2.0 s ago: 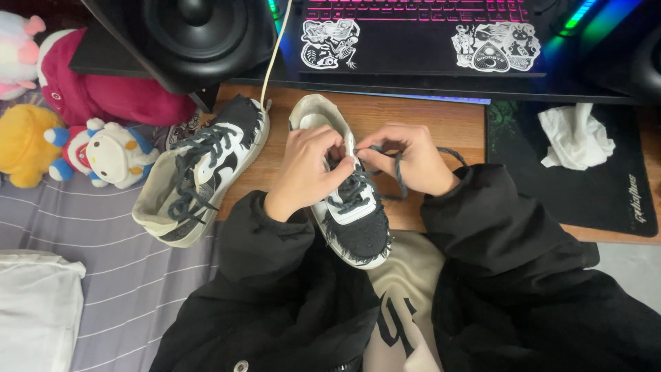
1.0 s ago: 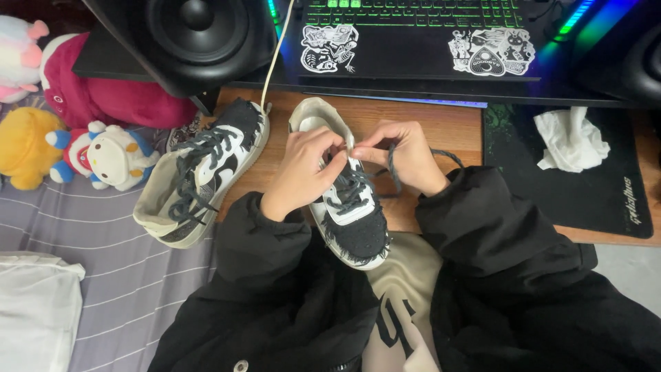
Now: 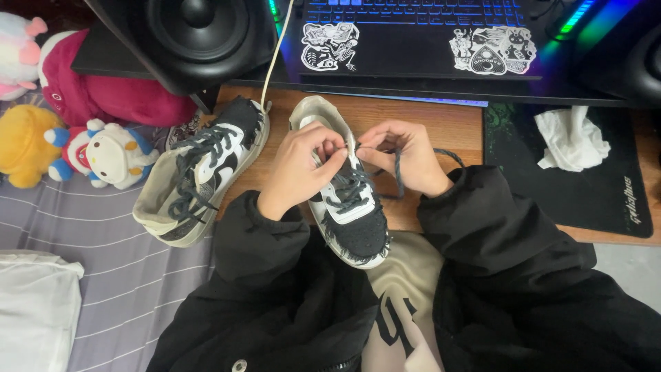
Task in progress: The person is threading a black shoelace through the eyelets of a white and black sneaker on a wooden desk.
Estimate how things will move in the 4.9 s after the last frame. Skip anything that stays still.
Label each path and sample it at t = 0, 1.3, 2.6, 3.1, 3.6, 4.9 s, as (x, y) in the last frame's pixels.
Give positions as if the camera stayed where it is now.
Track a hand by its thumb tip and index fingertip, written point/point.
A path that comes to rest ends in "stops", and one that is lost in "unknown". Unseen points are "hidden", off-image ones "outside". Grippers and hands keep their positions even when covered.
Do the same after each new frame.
black shoelace: (362, 181) (358, 172) (347, 172) (350, 178) stops
left hand: (345, 155)/(342, 152) (284, 124)/(294, 140) (278, 114)/(263, 121) (352, 159)/(341, 152) (322, 141)/(321, 150) (345, 155)/(344, 156)
right hand: (355, 155)/(358, 138) (366, 146)/(343, 140) (357, 149)/(346, 138) (358, 156)/(360, 150) stops

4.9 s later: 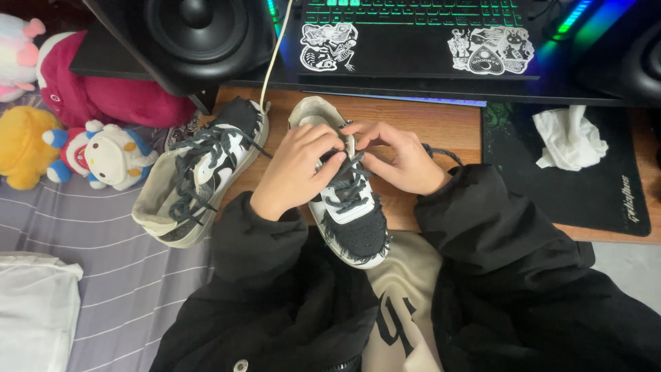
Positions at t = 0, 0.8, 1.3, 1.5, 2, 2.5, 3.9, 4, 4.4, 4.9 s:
black shoelace: (347, 180) (348, 180) (347, 180) (347, 180) (346, 179) (344, 176) (361, 182) (361, 182) (363, 191) (375, 185)
left hand: (343, 155)/(342, 155) (339, 150)/(332, 161) (341, 151)/(340, 152) (342, 151)/(342, 151) (323, 133)/(320, 121) (306, 127)/(303, 123) (343, 159)/(330, 156) (342, 157)/(330, 152) (328, 165)/(332, 161) (333, 182)/(333, 170)
right hand: (359, 153)/(358, 149) (358, 154)/(357, 148) (357, 153)/(357, 148) (358, 153)/(357, 149) (359, 155)/(357, 149) (364, 154)/(360, 127) unknown

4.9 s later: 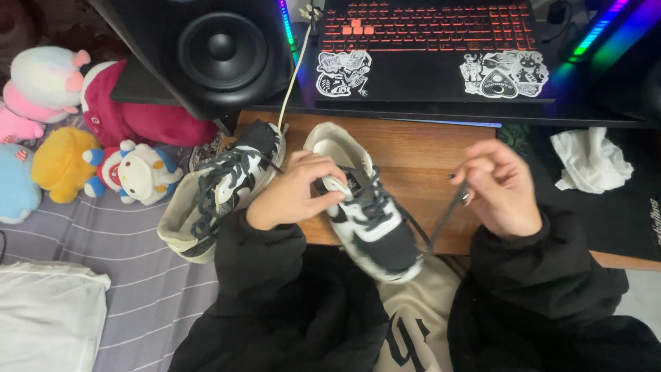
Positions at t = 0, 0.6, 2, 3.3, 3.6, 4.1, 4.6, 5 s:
black and white sneaker: (362, 203) (391, 198) (389, 196) stops
black shoelace: (386, 200) (412, 189) stops
left hand: (346, 197)/(345, 186) (389, 197)/(384, 194) (372, 198)/(368, 193) (371, 197)/(375, 190) stops
right hand: (472, 170)/(468, 150) (483, 143)/(490, 139) (394, 203)/(389, 204) (381, 213)/(378, 218) (379, 215)/(377, 221) (380, 214)/(381, 223) (384, 210)/(387, 224) (384, 209)/(386, 224)

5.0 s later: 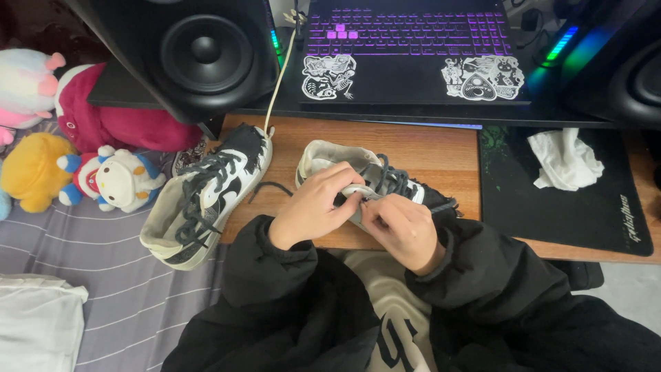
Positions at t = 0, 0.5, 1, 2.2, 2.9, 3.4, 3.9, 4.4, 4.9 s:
black and white sneaker: (377, 191) (377, 193) (375, 194) (371, 206) (368, 206) stops
black shoelace: (395, 185) (384, 192) (384, 201) (388, 205) (378, 206) (377, 199) (377, 196) (376, 200) (372, 209)
left hand: (358, 193)/(360, 194) (355, 197)/(358, 193) (365, 204)/(362, 191) (351, 206)/(352, 203) (351, 202)/(357, 197) (353, 213)/(357, 199) (352, 215)/(346, 206) (348, 212)/(343, 206) (347, 209)/(352, 207)
right hand: (369, 208)/(371, 223) (365, 203)/(371, 204) (362, 204)/(372, 188) (424, 174)/(429, 164) (357, 198)/(357, 192) (383, 169)/(385, 164) (477, 98)/(477, 94) (572, 93)/(569, 86) (362, 192)/(355, 180)

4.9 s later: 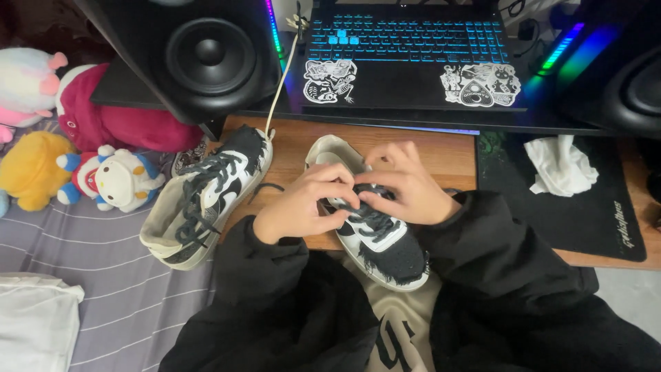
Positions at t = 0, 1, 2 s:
right hand: (363, 195)/(357, 183) (367, 181)/(369, 184) (371, 184)/(368, 180)

